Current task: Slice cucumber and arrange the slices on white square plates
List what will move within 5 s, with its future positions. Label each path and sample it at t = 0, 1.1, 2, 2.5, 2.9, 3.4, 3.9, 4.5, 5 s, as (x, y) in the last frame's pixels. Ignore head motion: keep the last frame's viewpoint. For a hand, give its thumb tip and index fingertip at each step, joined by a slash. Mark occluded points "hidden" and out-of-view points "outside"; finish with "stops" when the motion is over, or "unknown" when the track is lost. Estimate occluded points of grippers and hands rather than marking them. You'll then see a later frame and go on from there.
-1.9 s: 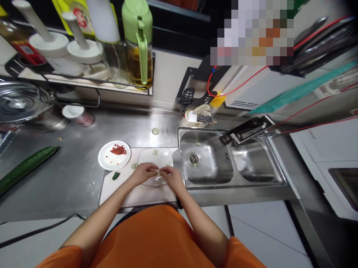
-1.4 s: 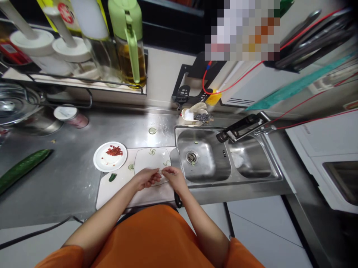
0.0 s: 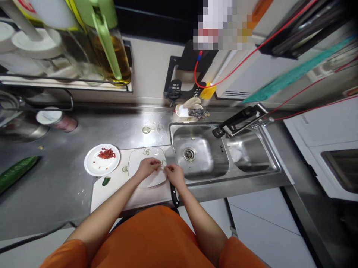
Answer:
thin cucumber slice: hidden hidden hidden hidden hidden hidden (125, 168) (132, 172) (146, 177)
left hand: (161, 164)/(161, 163) (160, 161)/(163, 160) (160, 159)/(161, 158) (161, 160)/(161, 161) (159, 161)/(160, 161) (126, 171)/(127, 168) (122, 171)/(124, 166) (130, 174)/(131, 173) (143, 171)/(144, 174)
right hand: (166, 167)/(165, 170) (166, 164)/(166, 166) (165, 163)/(163, 161) (165, 163)/(163, 161) (166, 164)/(164, 160) (163, 176)/(161, 174) (151, 182)/(150, 181) (148, 179)/(146, 178) (149, 175)/(148, 177)

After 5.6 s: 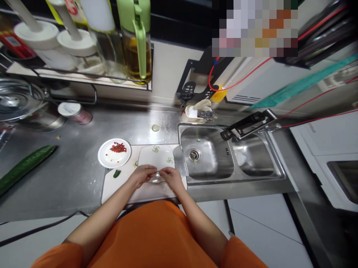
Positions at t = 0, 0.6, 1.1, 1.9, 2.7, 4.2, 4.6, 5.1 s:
thin cucumber slice: hidden hidden hidden hidden hidden (135, 164) (152, 168) (154, 169)
left hand: (157, 169)/(156, 169) (156, 173)/(157, 173) (155, 174)/(157, 174) (156, 174)/(156, 175) (155, 175)/(156, 176) (136, 165)/(135, 164) (152, 168)/(150, 167) (153, 167)/(154, 170)
right hand: (161, 171)/(159, 173) (162, 175)/(162, 177) (160, 178)/(159, 176) (160, 181)/(157, 179) (160, 183)/(157, 181) (159, 177)/(157, 176) (155, 166)/(153, 166) (157, 166)/(155, 168)

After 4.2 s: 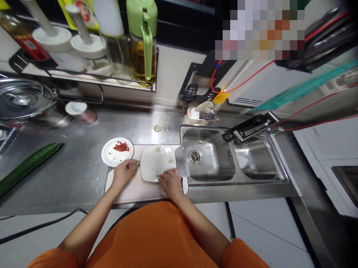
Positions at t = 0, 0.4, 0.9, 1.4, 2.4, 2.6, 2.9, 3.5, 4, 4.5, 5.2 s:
thin cucumber slice: (138, 163) (154, 167) (156, 169) (158, 171) (158, 176) stops
left hand: (138, 164)/(137, 164) (154, 167)/(152, 167) (155, 166)/(156, 169) (155, 170)/(155, 167) (155, 177)/(156, 178) (155, 178)/(156, 178) (155, 177)/(157, 178) (155, 177)/(156, 180) (155, 177)/(156, 179) (155, 177)/(156, 179) (137, 164)/(137, 160)
right hand: (161, 176)/(158, 176) (157, 165)/(155, 166) (159, 165)/(157, 168) (161, 167)/(159, 169) (161, 172)/(160, 174) (161, 172)/(160, 174) (161, 172)/(160, 174) (160, 172)/(160, 174) (161, 180)/(156, 177) (161, 180)/(157, 177) (165, 178)/(162, 177)

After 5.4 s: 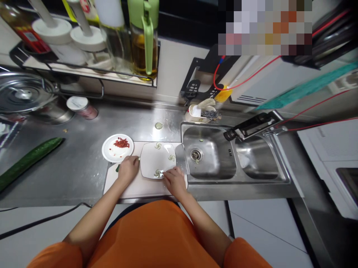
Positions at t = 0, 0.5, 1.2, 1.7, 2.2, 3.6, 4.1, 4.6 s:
thin cucumber slice: (138, 159) (139, 158) (150, 159) (149, 157) (146, 157) stops
left hand: (137, 160)/(138, 157) (138, 160)/(136, 160) (148, 158)/(150, 160) (147, 158)/(147, 157) (143, 158)/(143, 159) (141, 159)/(143, 158) (138, 158)/(138, 155) (138, 160)/(140, 158)
right hand: (165, 176)/(162, 174) (162, 166)/(159, 165) (152, 158)/(151, 159) (152, 157)/(151, 159) (151, 156)/(150, 158) (149, 156)/(148, 158) (151, 156)/(150, 158) (154, 167)/(153, 168)

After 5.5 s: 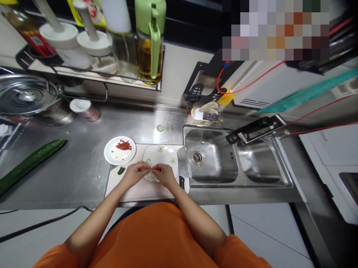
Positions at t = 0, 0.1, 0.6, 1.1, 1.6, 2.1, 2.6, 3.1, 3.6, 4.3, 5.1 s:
thin cucumber slice: (151, 170) (151, 169) (151, 168) (148, 161) stops
left hand: (150, 169)/(150, 169) (150, 166)/(150, 167) (150, 167)/(150, 166) (146, 160)/(145, 159) (146, 158)/(147, 157) (146, 158)/(147, 159) (145, 158)/(147, 156) (145, 158)/(147, 157) (143, 159)/(146, 156) (127, 156)/(128, 155) (127, 149)/(128, 150)
right hand: (153, 169)/(151, 170) (153, 168)/(151, 170) (153, 167)/(151, 168) (150, 163)/(149, 165) (151, 162)/(149, 164) (151, 162)/(150, 163) (151, 162)/(150, 163) (151, 162)/(150, 164) (152, 163)/(150, 164) (156, 168)/(154, 169) (159, 172)/(156, 173)

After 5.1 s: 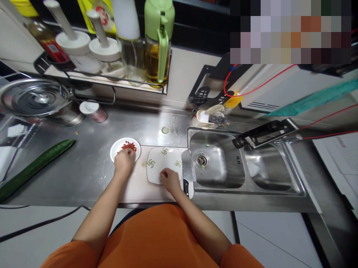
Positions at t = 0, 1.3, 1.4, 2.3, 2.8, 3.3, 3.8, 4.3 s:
small red chili piece: (129, 150) (152, 164) (152, 164) (152, 164) (152, 163) (152, 163) (152, 163) hidden
small red chili piece: hidden hidden hidden hidden hidden (130, 152) (149, 153) (165, 152)
left hand: (132, 151)/(133, 152) (150, 165)/(151, 165) (150, 166)/(151, 165) (149, 165)/(150, 165) (137, 159)/(138, 159) (133, 152)/(133, 153) (146, 154)/(146, 154) (164, 152)/(164, 151)
right hand: (163, 174)/(160, 176) (154, 163)/(152, 165) (154, 162)/(153, 165) (154, 162)/(152, 163) (158, 162)/(155, 165) (159, 164)/(156, 166) (164, 163)/(161, 163) (169, 156)/(167, 151)

